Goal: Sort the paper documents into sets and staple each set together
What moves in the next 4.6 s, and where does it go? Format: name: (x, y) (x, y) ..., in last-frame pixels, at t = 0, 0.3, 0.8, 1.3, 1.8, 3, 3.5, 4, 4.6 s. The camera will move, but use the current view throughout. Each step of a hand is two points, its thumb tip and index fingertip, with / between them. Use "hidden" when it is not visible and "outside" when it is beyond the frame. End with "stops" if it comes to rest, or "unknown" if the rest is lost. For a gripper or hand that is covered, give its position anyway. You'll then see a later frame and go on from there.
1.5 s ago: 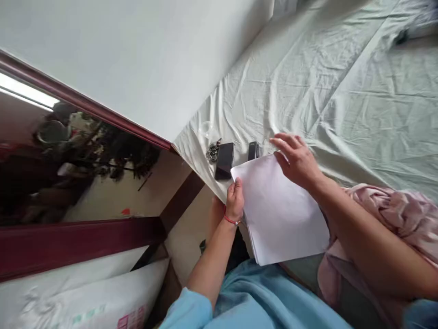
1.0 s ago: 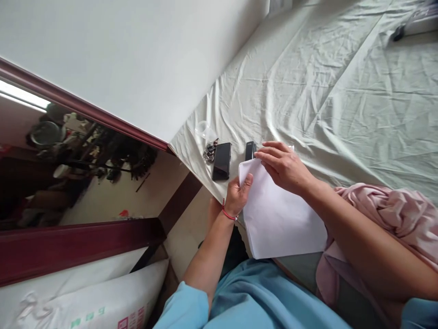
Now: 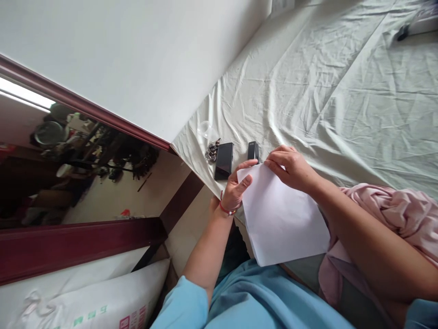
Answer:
stack of white paper sheets: (283, 213) (282, 214) (279, 227) (283, 227) (281, 223) (275, 219) stops
left hand: (251, 175)/(254, 163) (242, 166)/(244, 169) (251, 171)/(250, 175) (250, 171)/(249, 169) (250, 170)/(249, 174) (245, 168)/(247, 170) (245, 168)/(245, 169) (238, 172)/(250, 159) (242, 174)/(253, 162)
right hand: (265, 162)/(271, 171) (273, 161)/(272, 165) (281, 162)/(283, 167) (288, 168)/(285, 174) (281, 163)/(283, 170) stops

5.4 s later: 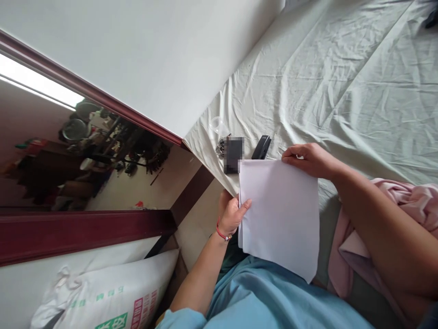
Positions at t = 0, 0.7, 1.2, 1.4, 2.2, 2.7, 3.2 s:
stack of white paper sheets: (279, 214) (280, 197) (283, 199) (285, 199) (285, 202) stops
left hand: (251, 199)/(254, 195) (250, 187)/(248, 200) stops
right hand: (285, 159)/(283, 163) (298, 148)/(295, 152) (296, 149)/(293, 150) (298, 148)/(295, 151) (293, 152)/(294, 159) stops

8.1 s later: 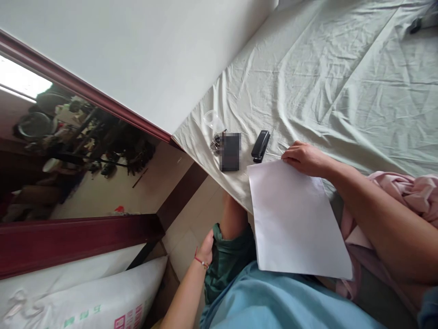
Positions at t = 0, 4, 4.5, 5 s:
stack of white paper sheets: (296, 219) (283, 189) (284, 190) (286, 193)
left hand: (220, 220)/(222, 221) (252, 181)/(245, 196) (253, 181)/(246, 197) (255, 184)/(253, 190)

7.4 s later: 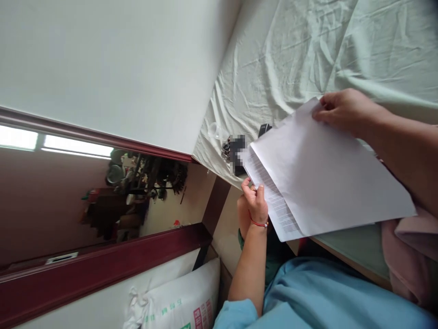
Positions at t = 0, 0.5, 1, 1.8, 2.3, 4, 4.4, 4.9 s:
stack of white paper sheets: (318, 176) (317, 187) (314, 186) (316, 171) (313, 169) (307, 176) stops
left hand: (261, 184)/(253, 179) (263, 182)/(252, 175) (267, 182)/(261, 179) (268, 179)/(266, 183) (267, 178)/(268, 184) (271, 179)/(269, 188) (269, 179)/(265, 193) (272, 181)/(270, 190)
right hand: (315, 119)/(315, 120) (310, 129)/(310, 128) (310, 130)/(311, 129) (317, 119)/(323, 120) (313, 117)/(322, 119) (321, 124)/(323, 122) (319, 123)/(321, 121) (308, 126)/(299, 116)

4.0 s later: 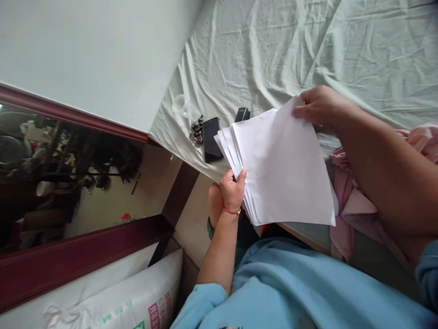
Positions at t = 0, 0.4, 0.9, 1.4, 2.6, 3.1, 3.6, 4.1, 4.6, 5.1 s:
left hand: (245, 169)/(242, 177) (243, 168)/(238, 182) (246, 170)/(242, 179) (247, 170)/(242, 179) (236, 166)/(233, 183) (241, 166)/(233, 184) (242, 166)/(233, 184) (238, 166)/(235, 178) stops
right hand: (296, 118)/(299, 116) (295, 116)/(297, 115) (286, 118)/(278, 106) (294, 119)/(288, 115) (298, 113)/(296, 110) (309, 97)/(298, 96) (303, 111)/(293, 112) (301, 114)/(294, 114) stops

